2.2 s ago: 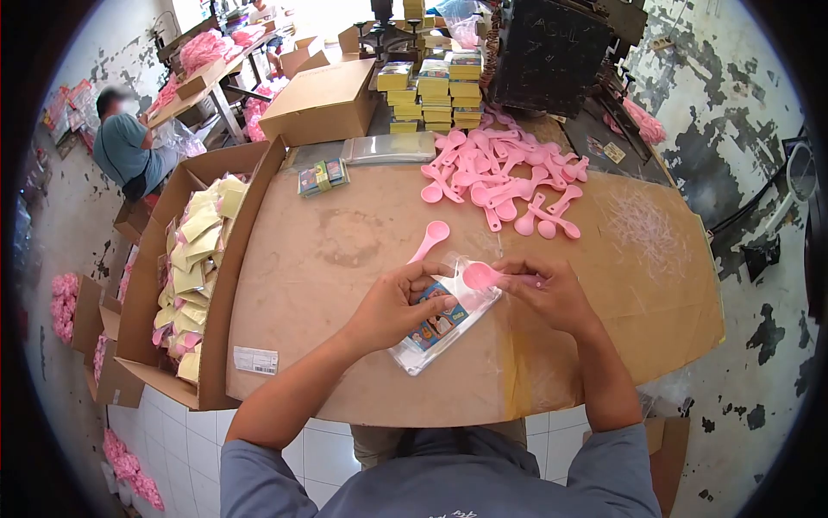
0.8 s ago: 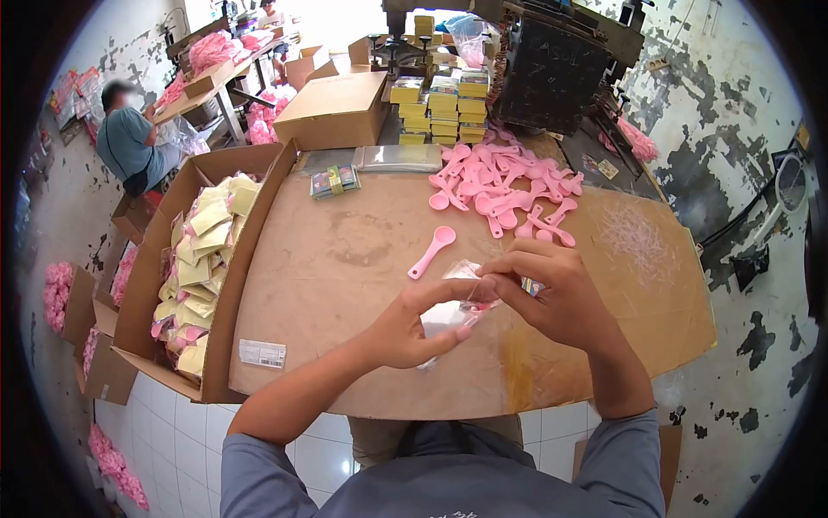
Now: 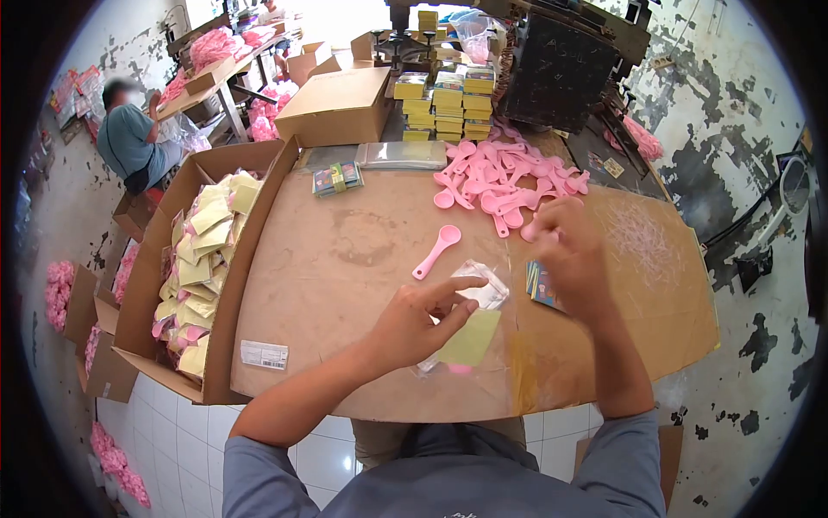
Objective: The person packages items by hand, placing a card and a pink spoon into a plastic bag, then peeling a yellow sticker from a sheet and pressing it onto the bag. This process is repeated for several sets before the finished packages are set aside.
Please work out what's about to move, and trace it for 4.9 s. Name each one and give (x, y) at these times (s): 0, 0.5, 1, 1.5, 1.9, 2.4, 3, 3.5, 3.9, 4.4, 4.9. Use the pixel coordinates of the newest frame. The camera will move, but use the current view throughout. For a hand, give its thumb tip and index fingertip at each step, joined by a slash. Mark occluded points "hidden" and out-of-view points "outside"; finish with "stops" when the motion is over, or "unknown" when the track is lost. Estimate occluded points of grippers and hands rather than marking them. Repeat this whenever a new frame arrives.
clear bag with picture card: (468, 337) (468, 320) (477, 309) (477, 311) (478, 309) (472, 287) hidden hidden hidden hidden hidden
pink plastic spoon: (461, 366) (467, 359) (473, 352) (479, 344) (481, 342) hidden hidden hidden hidden hidden hidden
blue picture card with yellow back: hidden hidden hidden hidden hidden hidden (554, 284) (559, 280) (507, 286) (502, 282) (462, 299)
left hand: (467, 309)/(478, 282) (464, 288)/(472, 264) (464, 284)/(468, 269) (461, 285)/(471, 274) (454, 283)/(468, 274) (460, 270)/(463, 246) (418, 244)/(414, 236) (449, 289)/(442, 277) (452, 281)/(448, 277) (460, 292)/(454, 265) (462, 289)/(456, 262)
right hand: (530, 251)/(537, 241) (645, 232)/(645, 208) (492, 288)/(483, 268) (501, 282)/(494, 275) (506, 283)/(497, 277) (497, 295)/(487, 272) (565, 284)/(566, 265) (567, 268)/(566, 257) (514, 278)/(509, 264) (508, 274)/(504, 258) (489, 285)/(483, 273)

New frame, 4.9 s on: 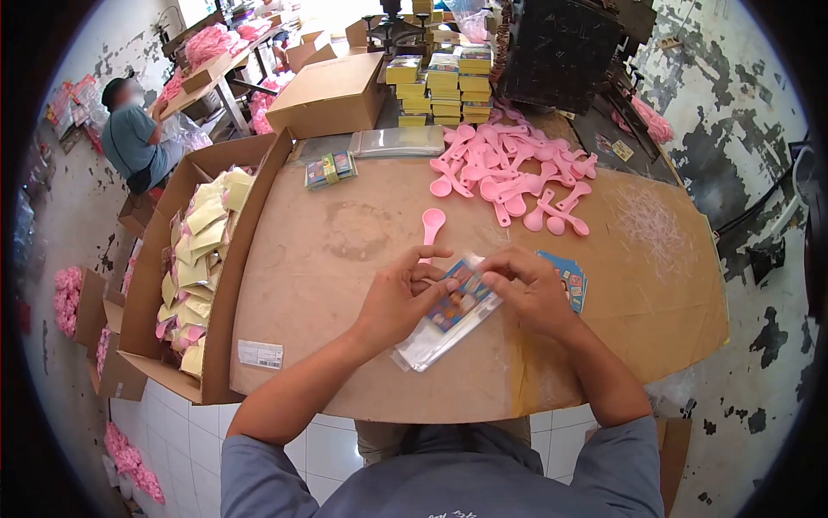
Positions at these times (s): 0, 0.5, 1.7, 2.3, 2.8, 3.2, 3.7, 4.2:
pink plastic spoon: (431, 228) hidden (428, 330) (453, 302) (420, 346) (394, 377) (423, 358) (443, 344)
blue picture card with yellow back: (457, 297) (423, 283) (442, 330) (463, 309) (452, 331) (438, 333) (443, 328) (448, 303)
clear plastic bag: (446, 308) (421, 287) (437, 327) (453, 311) (449, 326) (436, 331) (442, 326) (448, 304)
left hand: (456, 286)/(451, 256) (418, 246)/(415, 226) (457, 286)/(468, 273) (461, 308)/(468, 273) (459, 298)/(465, 274) (447, 288)/(445, 252) (449, 284)/(453, 265) (439, 266)/(451, 263)
right hand: (486, 281)/(480, 268) (439, 258)/(417, 248) (474, 293)/(459, 287) (474, 286)/(473, 271) (453, 276)/(445, 260) (457, 277)/(449, 259) (563, 226)/(564, 232) (648, 225)/(652, 194)

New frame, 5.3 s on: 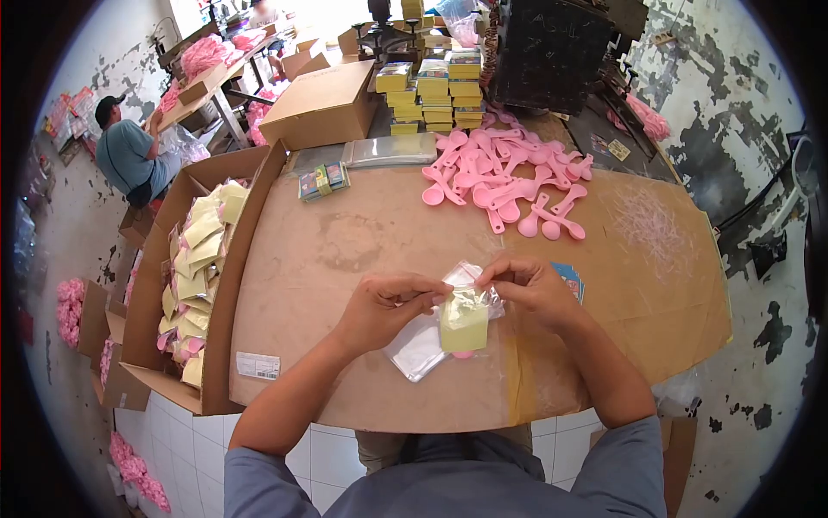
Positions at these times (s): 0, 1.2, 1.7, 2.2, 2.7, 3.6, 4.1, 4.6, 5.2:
pink plastic spoon: (463, 352) (345, 199) hidden hidden hidden hidden hidden hidden hidden
blue picture card with yellow back: (463, 324) (296, 196) hidden hidden hidden hidden hidden hidden hidden
clear plastic bag: (463, 320) (306, 197) hidden hidden hidden hidden hidden hidden hidden
blue picture card with yellow back: (568, 278) (568, 278) (555, 287) (484, 319) (507, 272) (456, 318) (437, 331) (437, 328) (442, 335)
clear plastic bag: hidden (443, 323) (443, 323) (434, 307) (436, 324) (443, 334) (435, 336) stops
pink plastic spoon: (564, 224) (564, 224) (564, 224) (564, 224) (564, 224) (564, 224) (564, 224) (504, 256) (470, 274)
left hand: (436, 300)/(445, 288) (288, 220)/(303, 204) (444, 301)/(433, 286) (431, 274)/(429, 257) (446, 298)/(439, 263) (452, 307)/(454, 274) (448, 301)/(451, 284) (447, 298)/(452, 280) (450, 299)/(457, 288)
right hand: (488, 290)/(477, 283) (535, 266)/(532, 236) (564, 282)/(564, 271) (494, 311)/(489, 297) (517, 267)/(516, 247) (478, 311)/(471, 284) (506, 261)/(500, 247) (504, 243)/(501, 213) (478, 264)/(489, 232)

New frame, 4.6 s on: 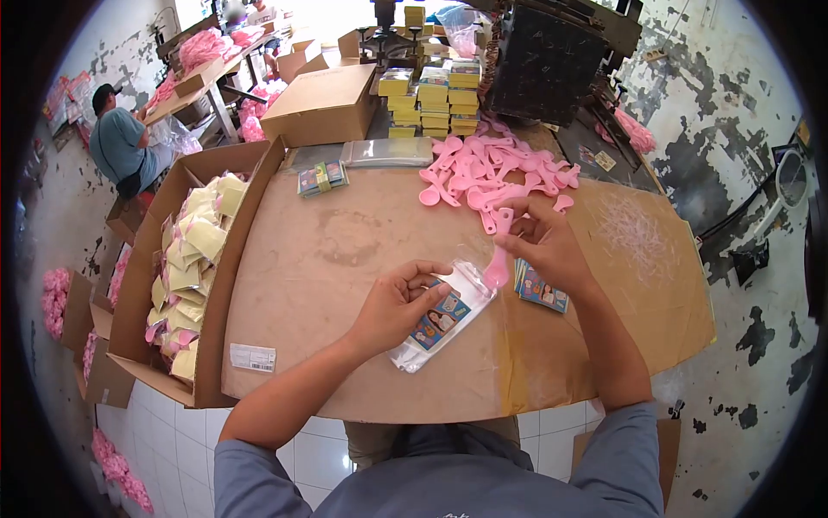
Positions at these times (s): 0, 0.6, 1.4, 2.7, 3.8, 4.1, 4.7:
blue picture card with yellow back: (437, 317) (441, 324) (441, 324) (445, 347) (454, 319) (452, 316) (459, 319)
clear plastic bag: (436, 321) (438, 328) (439, 330) (442, 344) (454, 315) (453, 312) (460, 314)
pink plastic spoon: (499, 251) (469, 267) (457, 282) hidden hidden hidden hidden
left hand: (446, 289)/(450, 273) (449, 290)/(454, 281) (450, 290)/(458, 281) (447, 310)/(448, 264) (440, 283)/(450, 277) (437, 279)/(447, 273) (439, 289)/(448, 276)
right hand: (500, 240)/(497, 212) (477, 257)/(487, 229) (475, 262)/(474, 239) (459, 281)/(457, 264) (519, 273)/(511, 249) (467, 287)/(458, 266) (483, 278)/(473, 272)

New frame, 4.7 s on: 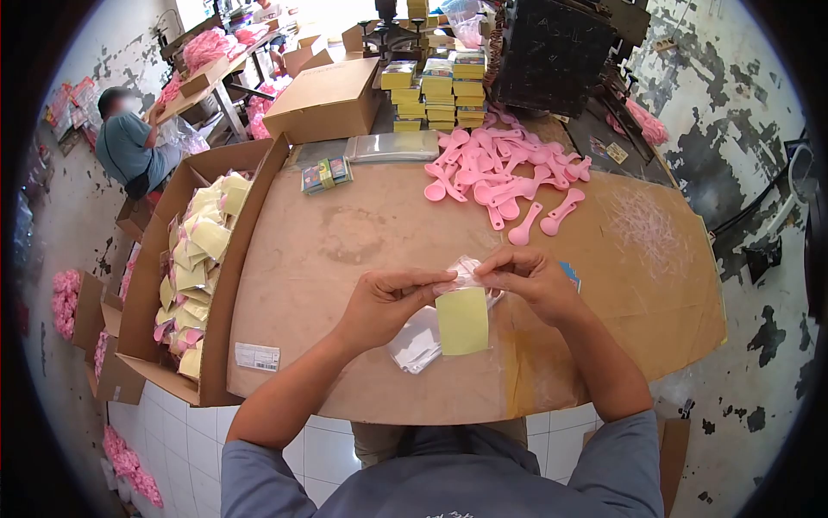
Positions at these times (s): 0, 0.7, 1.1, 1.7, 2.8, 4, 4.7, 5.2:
blue picture card with yellow back: (462, 321) (463, 322) (460, 301) hidden hidden hidden hidden hidden
clear plastic bag: (462, 317) (463, 319) (460, 296) hidden hidden hidden hidden hidden
left hand: (441, 290)/(451, 276) (442, 284)/(454, 276) (438, 274)/(445, 255) (214, 182)/(221, 160) (216, 292)/(199, 255) (216, 299)/(202, 298) (246, 233)/(240, 222) (309, 172)/(303, 171)
right hand: (487, 278)/(478, 272) (487, 280)/(480, 271) (484, 295)/(475, 272) (555, 263)/(555, 246) (536, 286)/(535, 261) (536, 285)/(534, 261) (535, 278)/(534, 256) (565, 281)/(568, 266)

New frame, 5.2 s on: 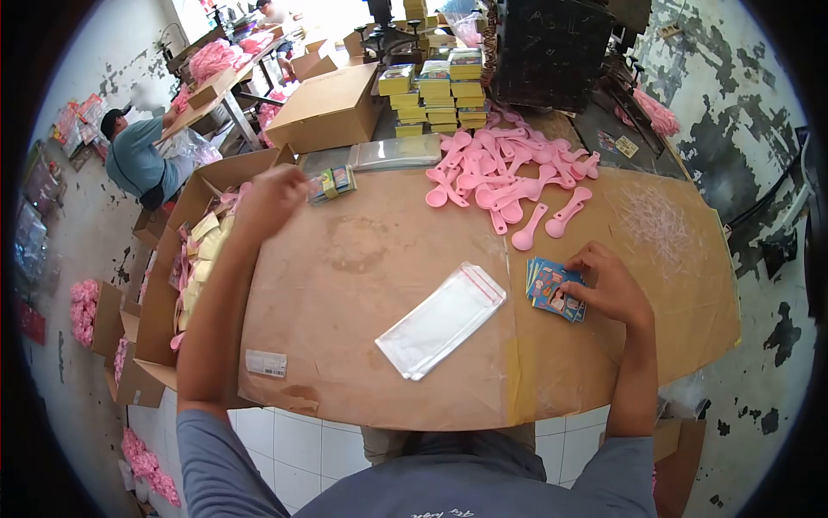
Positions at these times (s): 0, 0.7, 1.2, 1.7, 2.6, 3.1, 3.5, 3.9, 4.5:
blue picture card with yellow back: (559, 289) (512, 306) (507, 287) (479, 305) (446, 326) (444, 322) (444, 326) (449, 338) (437, 340)
clear plastic bag: (440, 321) (442, 320) (435, 316) (436, 338) (441, 330) (439, 328) (439, 331) (445, 339) (439, 332)
pink plastic spoon: (528, 229) (528, 229) (528, 229) (528, 229) (528, 229) (528, 229) (507, 258) (493, 268) (435, 328)
left hand: (308, 186)/(303, 184) (438, 292)/(433, 283) (438, 288)/(441, 270) (454, 311)/(457, 281) (450, 307)/(456, 284) (444, 295)/(450, 273) (449, 306)/(455, 284) (451, 308)/(460, 288) (443, 292)/(456, 281)
right hand: (569, 286)/(573, 270) (524, 300)/(519, 288) (515, 281)/(513, 265) (492, 293)/(486, 271) (495, 312)/(482, 300) (547, 233)/(543, 212) (502, 240)/(511, 207) (496, 255)/(504, 218) (476, 283)/(467, 257)

